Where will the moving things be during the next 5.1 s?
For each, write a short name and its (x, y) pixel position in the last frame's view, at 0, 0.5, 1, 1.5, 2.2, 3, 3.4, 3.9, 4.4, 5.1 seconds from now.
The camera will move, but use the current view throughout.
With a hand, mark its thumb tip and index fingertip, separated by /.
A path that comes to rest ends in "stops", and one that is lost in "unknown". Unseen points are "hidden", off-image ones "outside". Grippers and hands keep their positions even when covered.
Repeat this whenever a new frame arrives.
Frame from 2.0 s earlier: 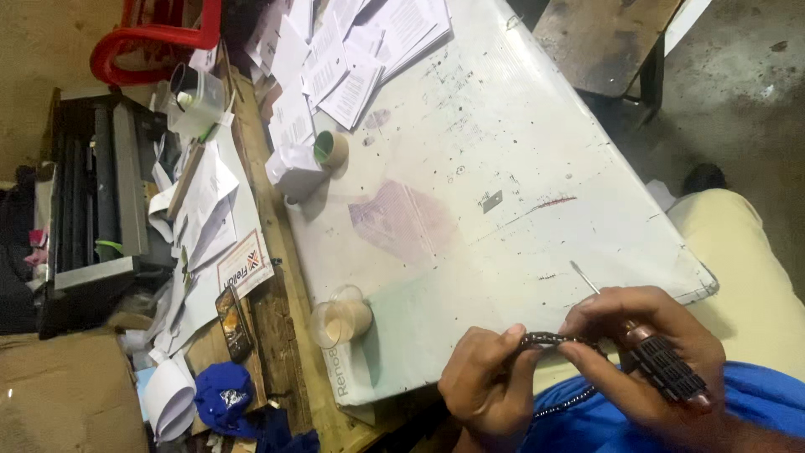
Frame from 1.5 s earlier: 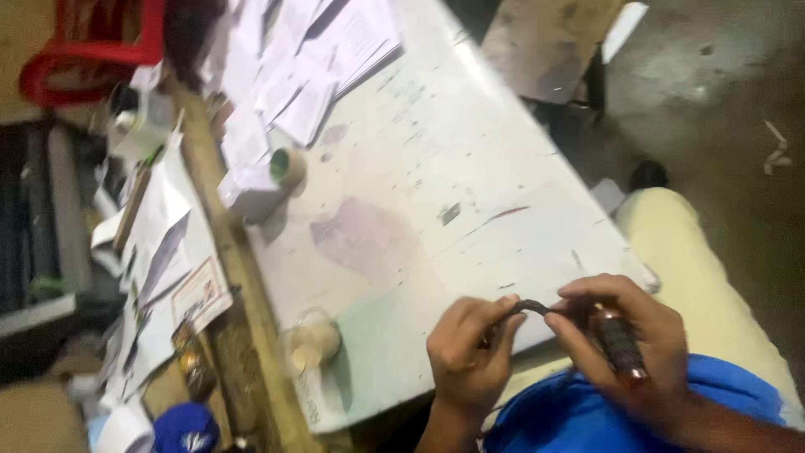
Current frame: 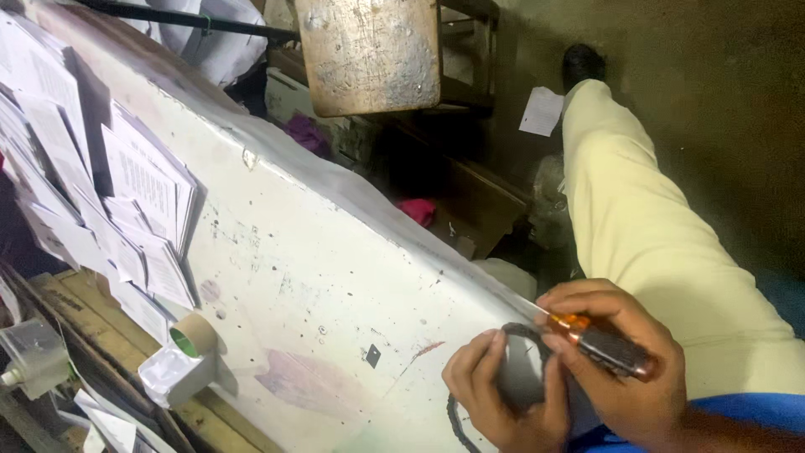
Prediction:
orange and black screwdriver: (594, 337) (594, 341) (598, 361) (597, 369) (557, 350) (610, 347) (603, 336) (628, 348) (622, 401) (574, 381)
left hand: (552, 350)/(503, 338) (521, 354)/(522, 342) (525, 339)/(520, 339) (517, 357)/(523, 343) (514, 339)/(521, 346) (532, 343)/(529, 337) (531, 342)/(532, 341) (551, 340)/(536, 337) (526, 349)/(536, 337) (526, 330)/(529, 333)
right hand: (553, 334)/(555, 313) (554, 340)/(561, 313) (557, 358)/(565, 333) (554, 359)/(554, 341) (529, 345)/(531, 326) (560, 345)/(561, 328) (559, 326)/(560, 317) (589, 351)/(603, 326) (594, 421)/(568, 372) (589, 366)/(535, 356)

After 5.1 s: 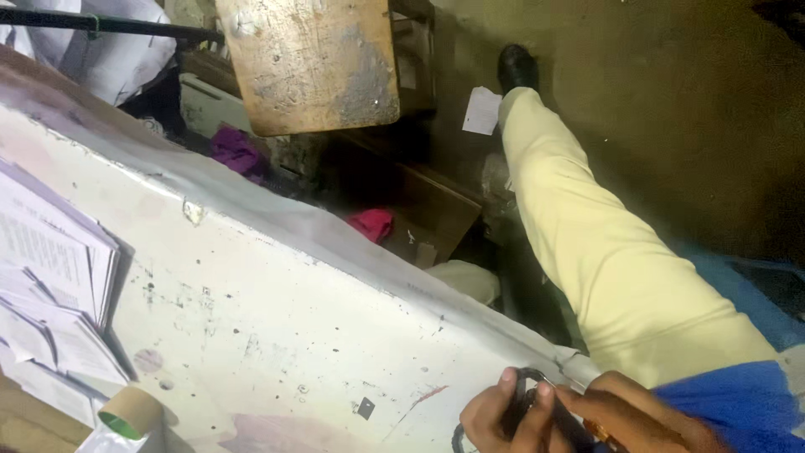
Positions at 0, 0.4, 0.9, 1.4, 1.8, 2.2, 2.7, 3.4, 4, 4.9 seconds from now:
dark metal chain loop: (527, 372) (529, 372) (519, 372) (531, 390) (532, 387) (527, 384) (518, 380) outside outside outside
orange and black screwdriver: (596, 428) (562, 399) (535, 377) (600, 381) (544, 381) (542, 377) (539, 373) outside outside (443, 373)
left hand: (539, 378)/(543, 382) (538, 374)/(548, 386) (534, 383)/(537, 384) (551, 406)/(552, 403) (541, 401)/(556, 408) (550, 398)/(548, 390) (545, 392)/(537, 390) outside outside outside
right hand: (607, 408)/(552, 404) (594, 412)/(556, 398) (591, 439)/(535, 393) (602, 399)/(570, 362) (579, 398)/(548, 378) (574, 400)/(546, 372) (577, 385)/(544, 374) outside outside (469, 425)/(470, 404)

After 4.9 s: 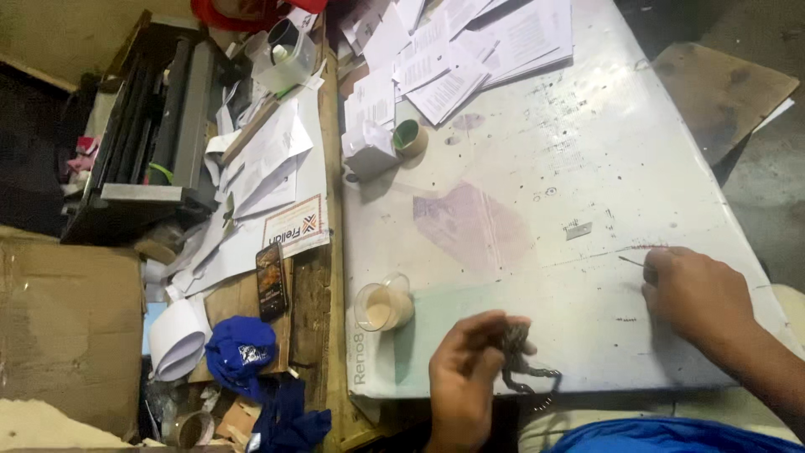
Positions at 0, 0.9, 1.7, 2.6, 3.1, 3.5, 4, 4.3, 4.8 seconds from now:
dark metal chain loop: (518, 359) (532, 314) (602, 284) (597, 252) (597, 245) (596, 238) (593, 239) (591, 242) (598, 239)
orange and black screwdriver: (639, 264) hidden (646, 265) (593, 180) stops
small grey blade piece: (577, 230) (577, 230) (577, 230) (577, 230) (611, 281) (590, 256) (587, 257) stops
left hand: (503, 350)/(506, 320) (514, 289)/(527, 284) (574, 259)/(570, 240) (585, 248)/(577, 243) (580, 253)/(573, 237) (575, 246)/(566, 248) (574, 248)/(565, 251) (574, 253)/(560, 255) (573, 254)/(557, 262)
right hand: (647, 287)/(655, 283) (567, 238)/(574, 234) (650, 297)/(650, 289) (625, 288)/(622, 282) (614, 290)/(623, 266) (595, 257)/(595, 253) (595, 259)/(590, 259) (594, 264)/(593, 261) (590, 264)/(592, 258)

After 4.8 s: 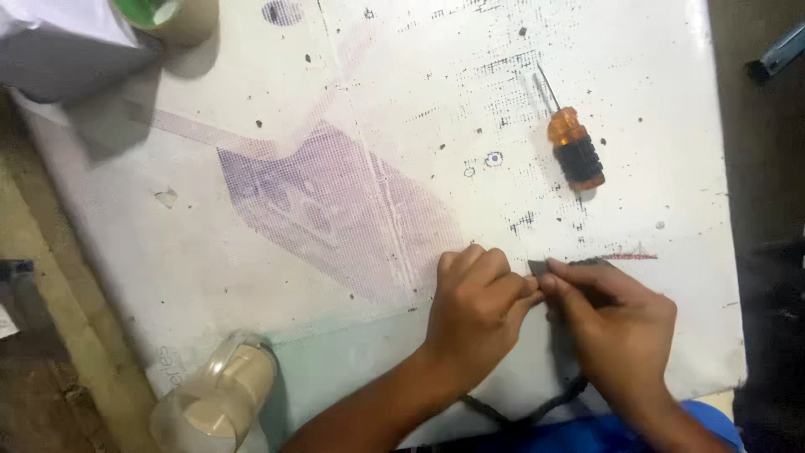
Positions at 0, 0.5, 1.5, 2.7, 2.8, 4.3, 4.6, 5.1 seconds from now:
dark metal chain loop: (585, 264) (584, 273) (583, 265) (583, 279) (585, 278) (563, 399) (487, 402) (569, 283)
left hand: (541, 281)/(520, 301) (542, 294)/(522, 301) (542, 291)/(517, 297) (542, 286)/(541, 288) (544, 284)/(541, 287) (546, 274)/(538, 276) (544, 271)/(520, 290) (553, 283)/(544, 268)
right hand: (551, 280)/(552, 267) (557, 290)/(565, 277) (552, 281)/(552, 272) (632, 287)/(631, 273) (629, 289)/(624, 267) (586, 284)/(556, 272) (575, 297)/(557, 284) (596, 319)/(602, 317)

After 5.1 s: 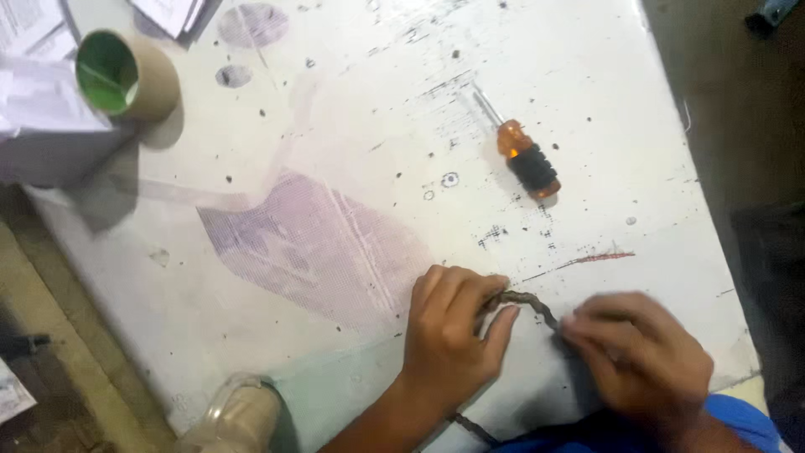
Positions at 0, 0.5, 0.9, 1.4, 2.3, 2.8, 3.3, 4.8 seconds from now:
dark metal chain loop: (528, 299) (544, 302) (534, 296) (531, 296) (546, 304) (554, 312) (560, 309) (544, 297)
left hand: (513, 301)/(502, 287) (536, 303)/(520, 291) (532, 292)/(521, 295) (526, 298)/(518, 295) (527, 296)/(514, 316) (533, 300)/(526, 302) (534, 300)/(536, 285) (528, 309)/(520, 301)
right hand: (567, 329)/(571, 328) (556, 365)/(552, 350) (551, 303)/(549, 299) (562, 303)/(545, 293) (573, 283)/(567, 285) (596, 277)/(589, 278) (570, 391)/(564, 375) (567, 322)/(565, 314)

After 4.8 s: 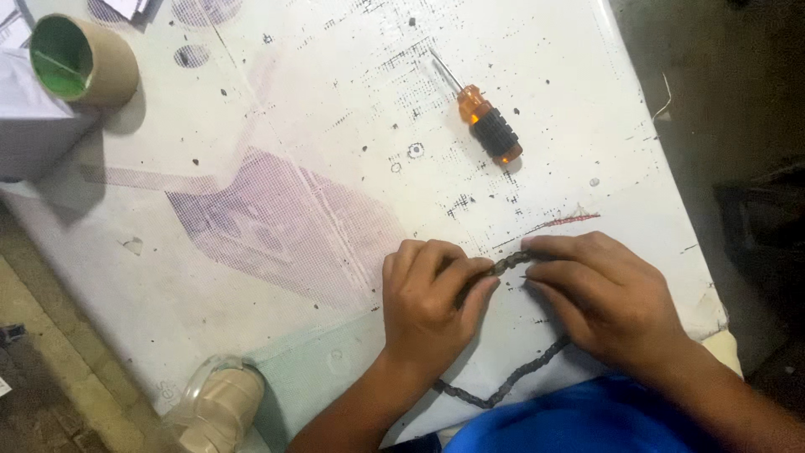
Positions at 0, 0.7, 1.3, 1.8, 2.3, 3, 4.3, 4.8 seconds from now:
dark metal chain loop: (511, 262) (497, 266) (503, 270) (509, 270) (504, 269) (490, 275) (529, 283) (526, 287)
small grey blade piece: (528, 279) hidden hidden (518, 266) hidden hidden hidden hidden
left hand: (496, 274)/(488, 267) (496, 271)/(486, 263) (487, 264)/(475, 285) (493, 266)/(486, 291) (494, 267)/(483, 284) stops
right hand: (533, 284)/(532, 276) (530, 263)/(507, 252) (535, 275)/(530, 270) (528, 273)/(527, 271) (520, 267)/(524, 274) (513, 275)/(510, 274) (524, 262)/(516, 262) (539, 266)/(512, 264)

